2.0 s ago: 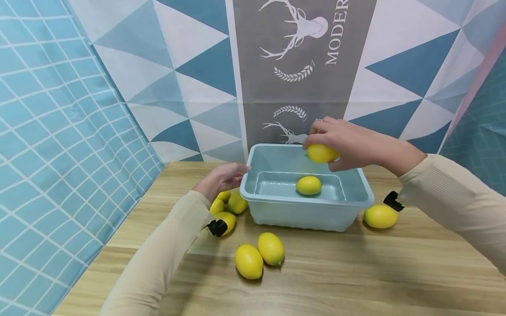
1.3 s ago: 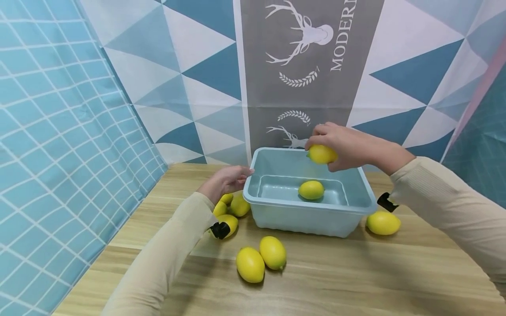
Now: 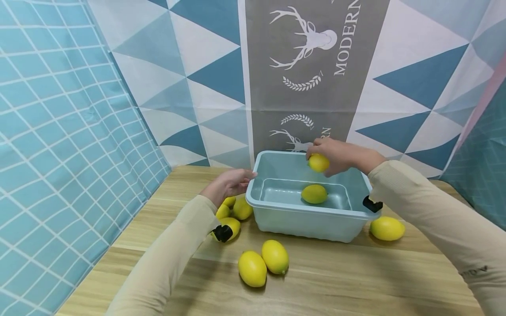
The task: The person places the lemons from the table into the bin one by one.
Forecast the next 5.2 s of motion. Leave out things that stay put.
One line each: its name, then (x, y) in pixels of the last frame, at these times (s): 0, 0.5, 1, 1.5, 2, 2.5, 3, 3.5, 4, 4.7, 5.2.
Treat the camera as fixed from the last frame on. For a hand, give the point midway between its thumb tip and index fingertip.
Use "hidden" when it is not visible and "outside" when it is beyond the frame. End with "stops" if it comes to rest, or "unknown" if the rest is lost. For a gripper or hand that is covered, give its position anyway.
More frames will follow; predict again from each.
yellow lemon: (319, 163) (327, 170) (339, 176) (317, 205) stops
right hand: (314, 169) (325, 176) (330, 180) (334, 172) (346, 182) (353, 188) (365, 188) (378, 188) (398, 201) (392, 221) (384, 228)

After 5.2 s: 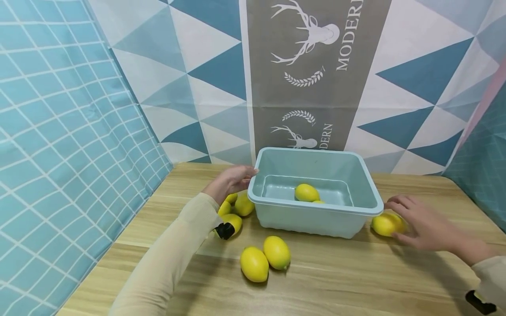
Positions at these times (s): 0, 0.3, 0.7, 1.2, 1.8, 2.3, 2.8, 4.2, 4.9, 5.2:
yellow lemon: (388, 225) (388, 225) (388, 225) (386, 226) (385, 226) (387, 228) (392, 228) (402, 213) (404, 205) (403, 200)
right hand: (386, 225) (381, 225) (377, 224) (376, 227) (376, 228) (377, 232) (384, 234) (392, 219) (393, 212) (394, 209)

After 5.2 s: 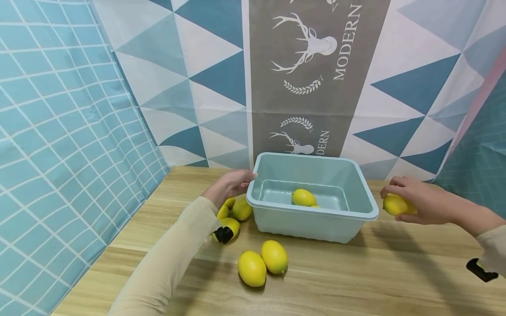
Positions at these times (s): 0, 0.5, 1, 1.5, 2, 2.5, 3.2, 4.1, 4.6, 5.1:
yellow lemon: (397, 205) (396, 199) (394, 189) (388, 180) (376, 174) (357, 168) (336, 165) (325, 170) (316, 200) (316, 200)
right hand: (389, 213) (388, 209) (386, 198) (380, 190) (369, 185) (351, 178) (330, 172) (319, 177) (322, 182) (343, 177)

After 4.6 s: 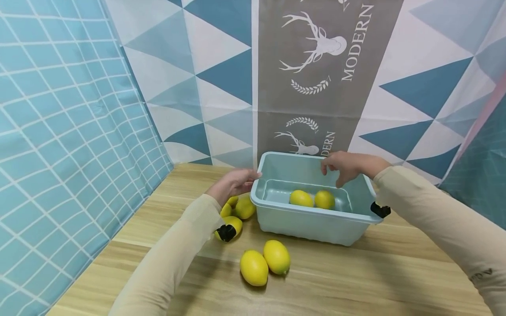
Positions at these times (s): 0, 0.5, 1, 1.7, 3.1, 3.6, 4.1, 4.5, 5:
left hand: (257, 176) (256, 175) (256, 175) (256, 175) (257, 176) (252, 182) (248, 207) (260, 234) (260, 263)
right hand: (328, 183) (349, 179) (362, 175) (364, 185) stops

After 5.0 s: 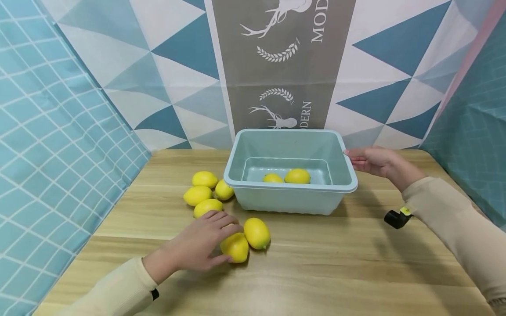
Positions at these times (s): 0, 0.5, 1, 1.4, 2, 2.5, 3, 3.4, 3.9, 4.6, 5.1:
yellow lemon: (235, 248) (237, 248) (239, 251) (237, 255) (236, 258) (235, 260) (236, 260) (239, 255) (241, 248) (240, 233) (243, 207)
left hand: (233, 248) (240, 254) (244, 259) (242, 260) (237, 267) (234, 268) (236, 268) (236, 262) (238, 255) (236, 240) (239, 213)

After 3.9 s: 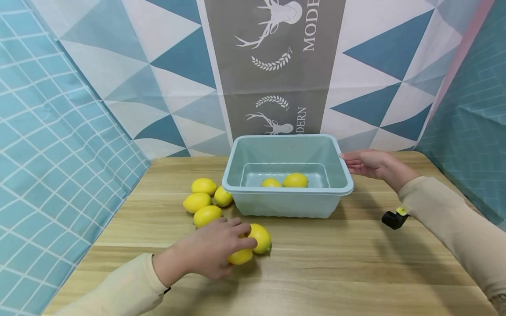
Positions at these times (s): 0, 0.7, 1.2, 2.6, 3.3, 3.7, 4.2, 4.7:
yellow lemon: (240, 253) (238, 238) (239, 212) (252, 170) (263, 156) (269, 152) (272, 148) (276, 150)
left hand: (236, 259) (234, 244) (236, 217) (249, 177) (260, 162) (267, 157) (271, 153) (274, 155)

